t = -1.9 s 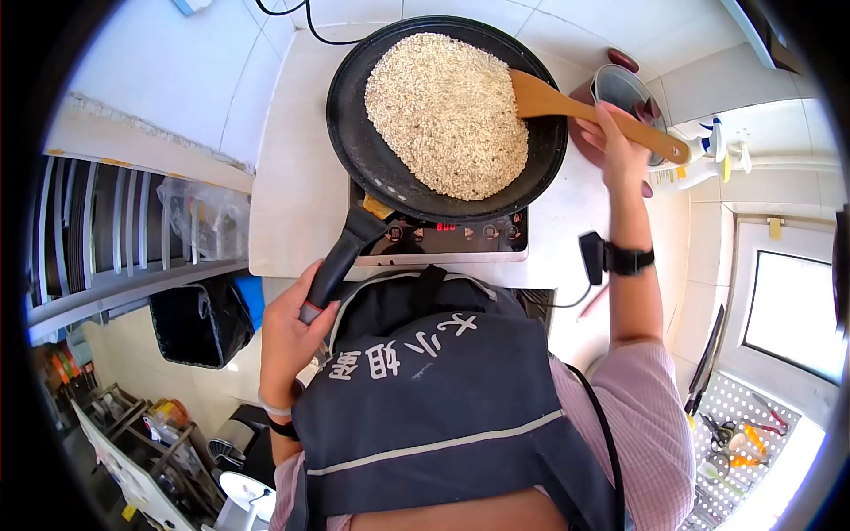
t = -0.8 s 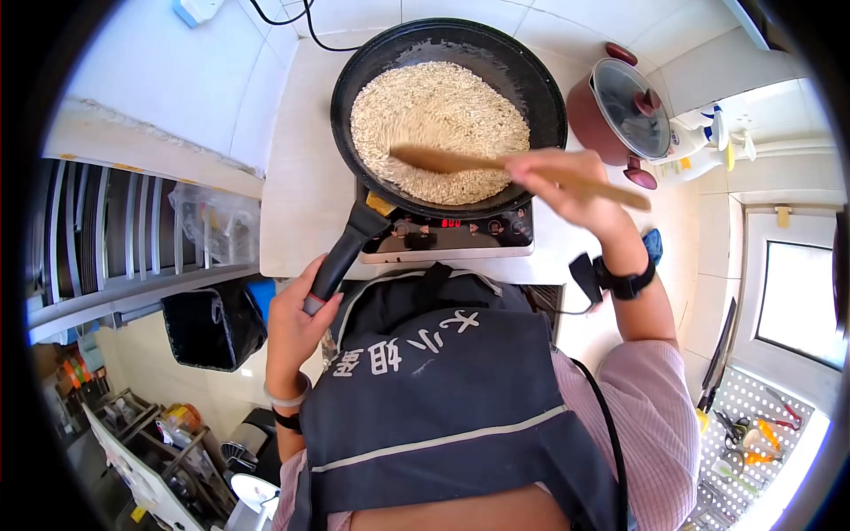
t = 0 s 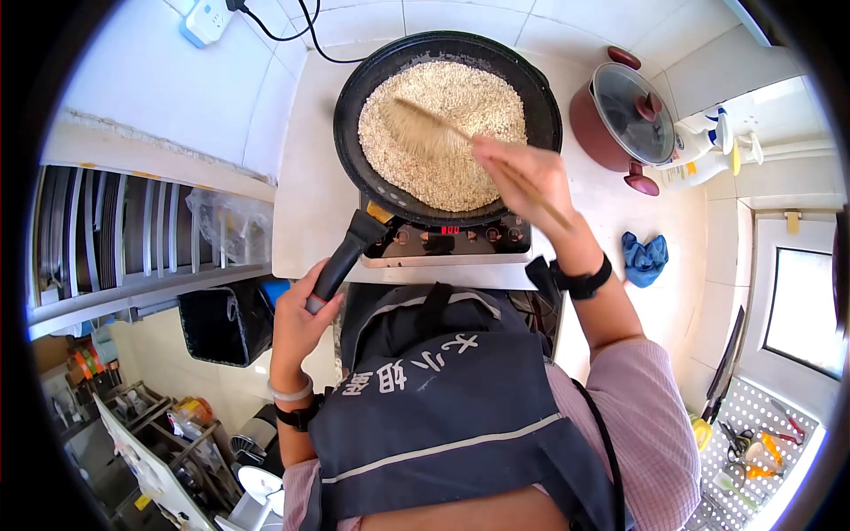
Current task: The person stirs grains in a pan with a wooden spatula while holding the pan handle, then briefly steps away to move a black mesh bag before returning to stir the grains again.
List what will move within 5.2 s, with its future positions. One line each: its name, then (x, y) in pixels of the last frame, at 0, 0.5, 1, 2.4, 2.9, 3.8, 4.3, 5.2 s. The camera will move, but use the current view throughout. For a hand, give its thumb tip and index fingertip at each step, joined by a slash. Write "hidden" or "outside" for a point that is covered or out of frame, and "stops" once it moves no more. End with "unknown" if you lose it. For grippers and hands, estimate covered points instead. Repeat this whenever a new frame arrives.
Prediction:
wooden spatula: (478, 146) (556, 137) (473, 161) (557, 107) (479, 169) (502, 99) (539, 204) (582, 102)
right hand: (481, 156)/(478, 143) (557, 135)/(559, 124) (487, 174)/(483, 162) (552, 88)/(554, 90) (494, 185)/(484, 170) (502, 98)/(500, 91) (556, 221)/(543, 210) (581, 86)/(581, 85)

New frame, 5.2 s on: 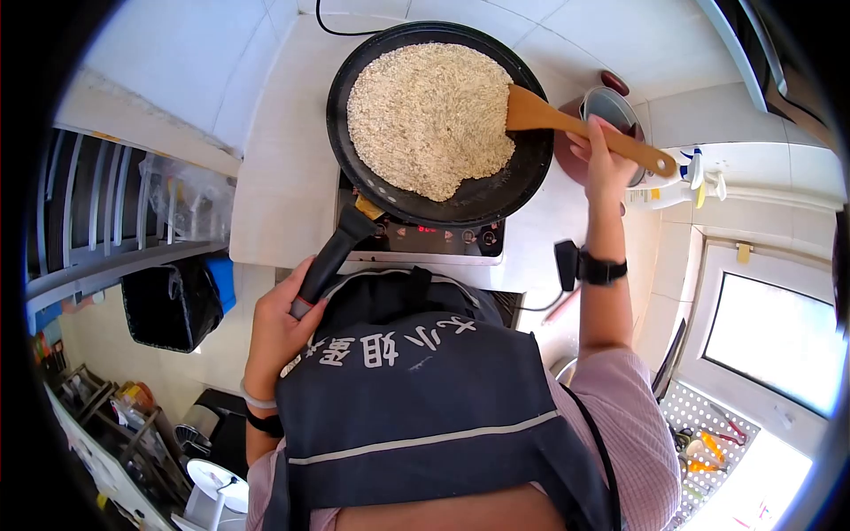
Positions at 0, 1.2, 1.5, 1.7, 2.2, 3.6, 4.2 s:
wooden spatula: (584, 129) (495, 137) (554, 112) (583, 70) (453, 67) (607, 147) (498, 123)
right hand: (588, 115)/(587, 113) (491, 131)/(488, 124) (564, 104)/(563, 97) (593, 66)/(595, 56) (469, 59)/(460, 51) (616, 139)/(617, 134) (511, 128)/(506, 118)

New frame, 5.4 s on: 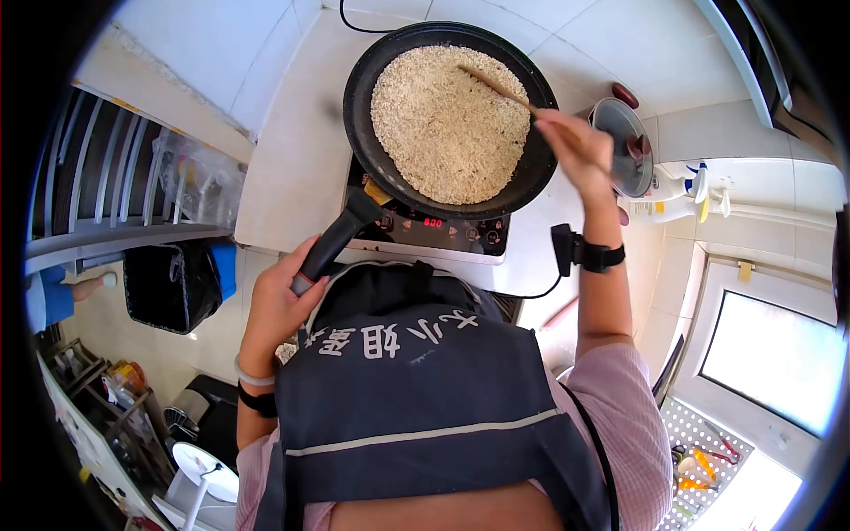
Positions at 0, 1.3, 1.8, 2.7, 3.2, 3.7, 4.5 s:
wooden spatula: (535, 113) (592, 140) (504, 116) (495, 122) (511, 106) (552, 191) (521, 212)
right hand: (542, 122)/(543, 112) (599, 130)/(601, 127) (509, 124)/(506, 115) (496, 129)/(497, 117) (504, 118)/(508, 103) (562, 205)/(564, 196) (525, 229)/(513, 209)

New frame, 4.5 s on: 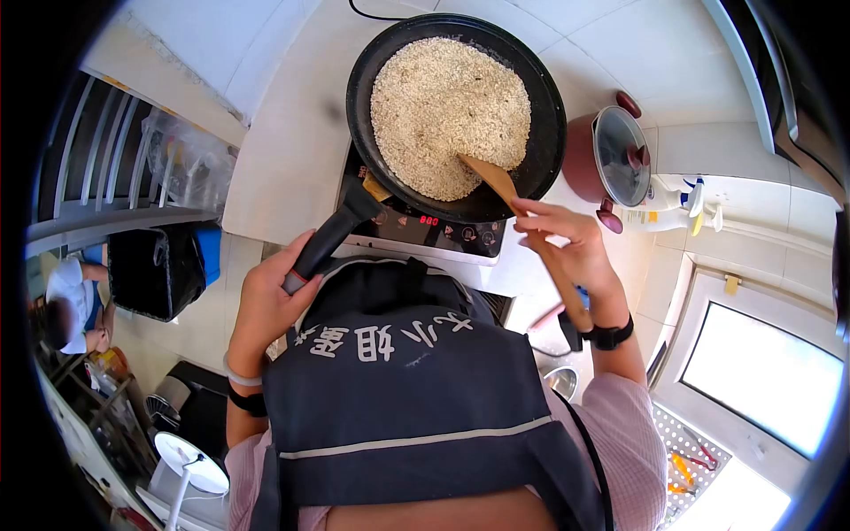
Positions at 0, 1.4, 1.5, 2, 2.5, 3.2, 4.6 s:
wooden spatula: (525, 219) (515, 150) (511, 149) (518, 196) (543, 230) (554, 150) (586, 213)
right hand: (527, 236)/(517, 215) (524, 167)/(523, 146) (518, 164)/(517, 143) (541, 219)/(532, 190) (575, 252)/(559, 228) (575, 169)/(560, 156) (584, 214)/(589, 214)

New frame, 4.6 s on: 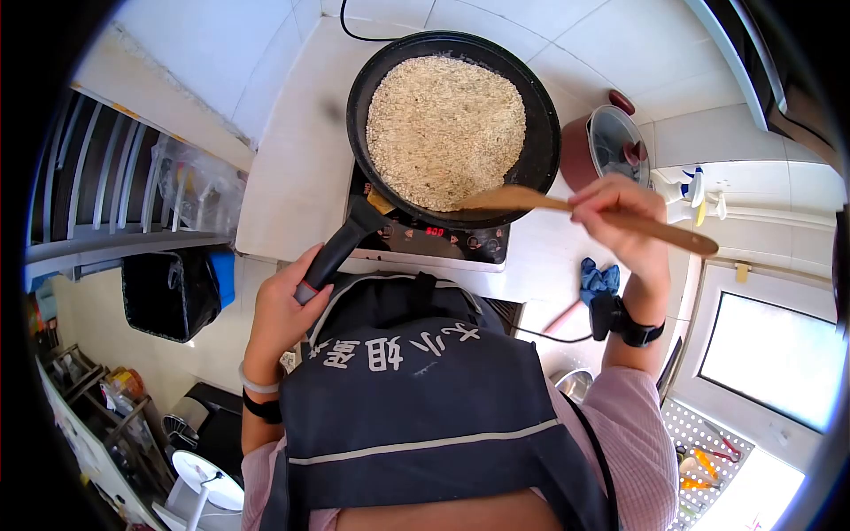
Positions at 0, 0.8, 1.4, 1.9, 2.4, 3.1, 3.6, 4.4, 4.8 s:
wooden spatula: (578, 208) (557, 135) (554, 108) (523, 200) (503, 156) (495, 130) (509, 151) (538, 105) (520, 178)
right hand: (576, 209)/(581, 209) (556, 128)/(557, 126) (554, 89)/(549, 94) (526, 224)/(530, 205) (498, 155)/(503, 148) (497, 129)/(498, 119) (506, 149)/(509, 141) (536, 89)/(533, 92) (523, 199)/(522, 179)

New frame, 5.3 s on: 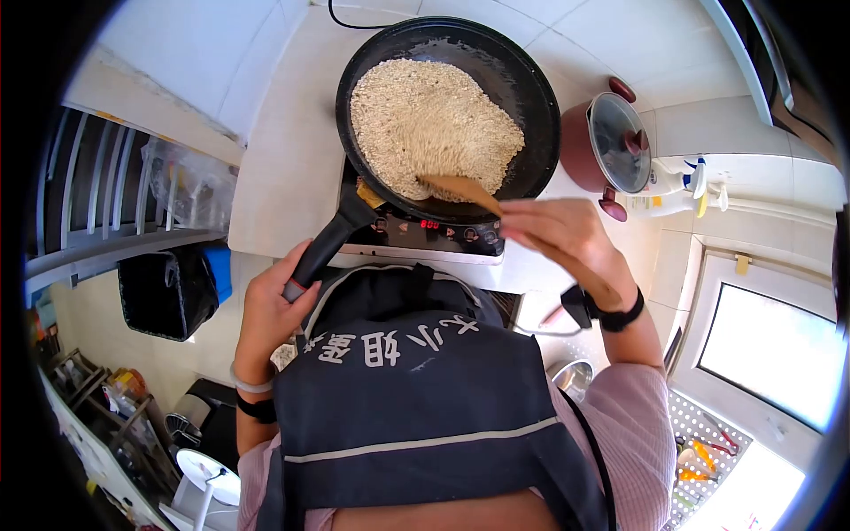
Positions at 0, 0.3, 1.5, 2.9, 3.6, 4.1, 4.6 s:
wooden spatula: (511, 219) (527, 119) (520, 192) (564, 214) (544, 116) (538, 169) (611, 166)
right hand: (514, 236)/(512, 216) (526, 119)/(528, 113) (519, 206)/(521, 188) (571, 241)/(576, 217) (543, 119)/(546, 108) (540, 180)/(540, 167) (619, 154)/(617, 155)

